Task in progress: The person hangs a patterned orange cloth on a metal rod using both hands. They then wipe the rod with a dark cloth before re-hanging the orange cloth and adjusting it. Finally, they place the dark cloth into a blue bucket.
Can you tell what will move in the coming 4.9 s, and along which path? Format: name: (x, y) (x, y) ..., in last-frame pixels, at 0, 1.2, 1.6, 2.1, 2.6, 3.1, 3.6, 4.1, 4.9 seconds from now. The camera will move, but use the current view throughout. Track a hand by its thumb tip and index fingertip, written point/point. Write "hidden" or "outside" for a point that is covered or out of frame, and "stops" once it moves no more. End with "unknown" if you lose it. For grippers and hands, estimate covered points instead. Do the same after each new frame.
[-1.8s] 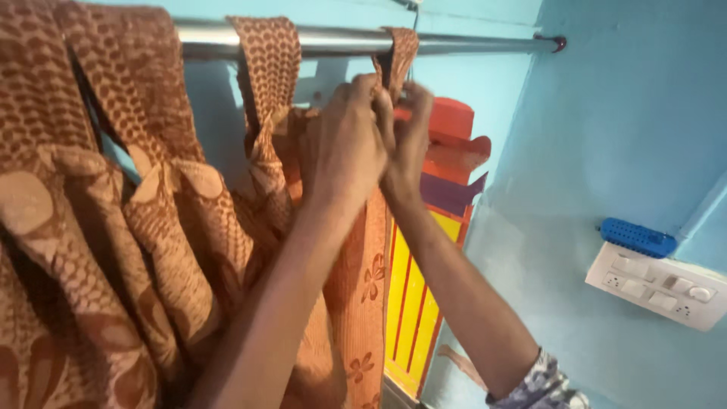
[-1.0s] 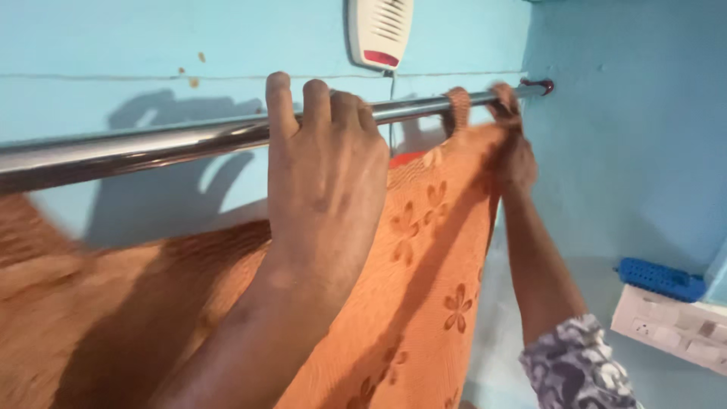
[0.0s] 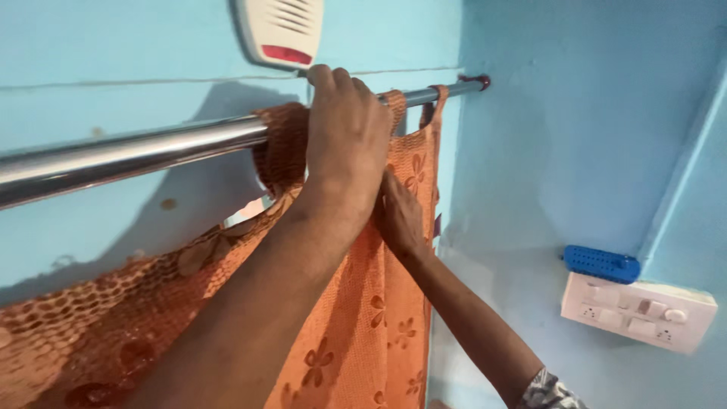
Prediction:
orange patterned curtain: (335, 301) (263, 269) (273, 263) (284, 262) (283, 274) (292, 279) (278, 268) (288, 262) (273, 259)
left hand: (349, 142)/(343, 121) (354, 103)/(345, 75) (342, 105)/(340, 78) (343, 115)/(338, 87) (345, 113)/(336, 89) (352, 116)/(340, 87) (352, 122)/(338, 87) (340, 151)/(349, 89) (364, 139)/(371, 90)
right hand: (375, 189)/(378, 164) (437, 149)/(439, 130) (426, 144)/(433, 131) (439, 103)/(437, 110) (463, 74)/(455, 83) (440, 96)/(459, 90) (401, 139)/(412, 124) (417, 104)/(425, 92) (346, 134)/(365, 98)

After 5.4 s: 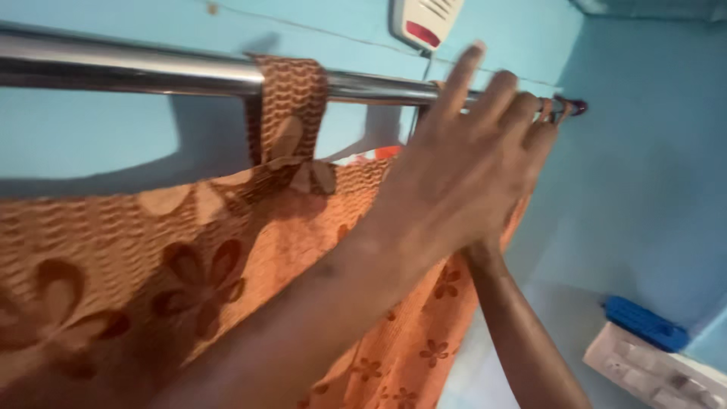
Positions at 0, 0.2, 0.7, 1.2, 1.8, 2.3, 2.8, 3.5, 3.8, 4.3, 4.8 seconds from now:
orange patterned curtain: (301, 250) (326, 315) (293, 335) (403, 279) (424, 271) (477, 278) (426, 297) stops
dark cloth: hidden hidden (108, 331) (108, 331) (108, 331) (108, 331) (108, 331) (108, 331) (108, 331) (195, 308) (329, 371)
left hand: (508, 167)/(518, 125) (379, 166)/(408, 123) (226, 149)/(191, 37) (348, 155)/(369, 102) (440, 77)/(444, 6) (439, 99)/(439, 83) (446, 149)/(487, 99) (113, 391)/(129, 371) outside/(110, 394) outside/(156, 403) (346, 392)/(311, 324)
right hand: (442, 176)/(470, 143) (366, 209)/(375, 167) (310, 187)/(331, 123) (453, 150)/(445, 116) (388, 128)/(444, 79) (516, 139)/(542, 103) (422, 256)/(429, 228) (166, 328)/(192, 268) (123, 313)/(140, 265) (253, 287)/(242, 247) (355, 363)/(338, 336)

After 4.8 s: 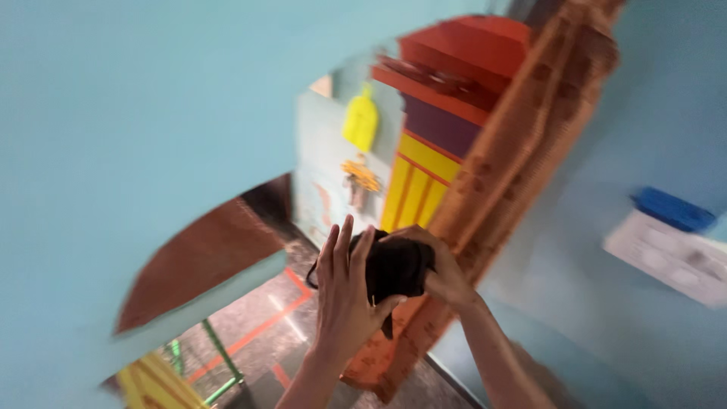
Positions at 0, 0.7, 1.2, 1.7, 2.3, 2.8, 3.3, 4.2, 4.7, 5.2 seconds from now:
dark cloth: (394, 269) outside outside outside hidden hidden hidden hidden hidden hidden
left hand: (403, 288)/(366, 229) outside/(578, 404) outside outside unknown
right hand: (404, 265)/(387, 241) outside outside outside unknown

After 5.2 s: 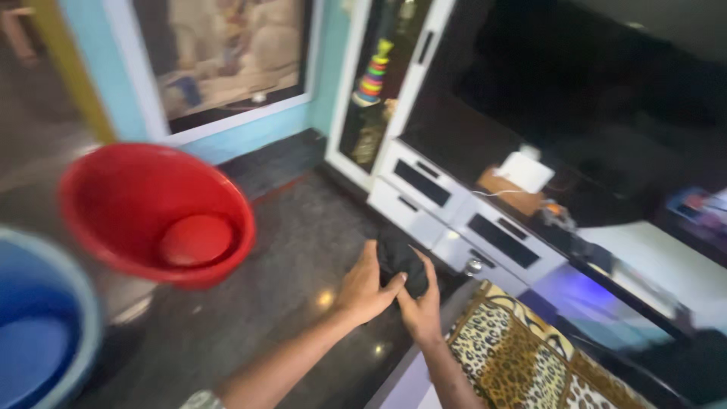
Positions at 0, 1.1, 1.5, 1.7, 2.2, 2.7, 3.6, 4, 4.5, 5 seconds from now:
dark cloth: (400, 265) (166, 299) (128, 300) (108, 289) (34, 247) (83, 175) (144, 201) (110, 180) (122, 163) (99, 247)
left hand: (402, 276)/(377, 242) (176, 300)/(131, 293) (121, 319)/(70, 327) (108, 298)/(64, 307) outside (58, 184)/(68, 190) outside outside outside outside
right hand: (394, 281)/(409, 253) (178, 305)/(168, 278) (130, 292)/(116, 280) (112, 283)/(94, 273) (46, 236)/(39, 226) (82, 179)/(91, 169) (134, 223)/(136, 205) (102, 204)/(102, 192) (112, 170)/(117, 162) (90, 238)/(89, 241)

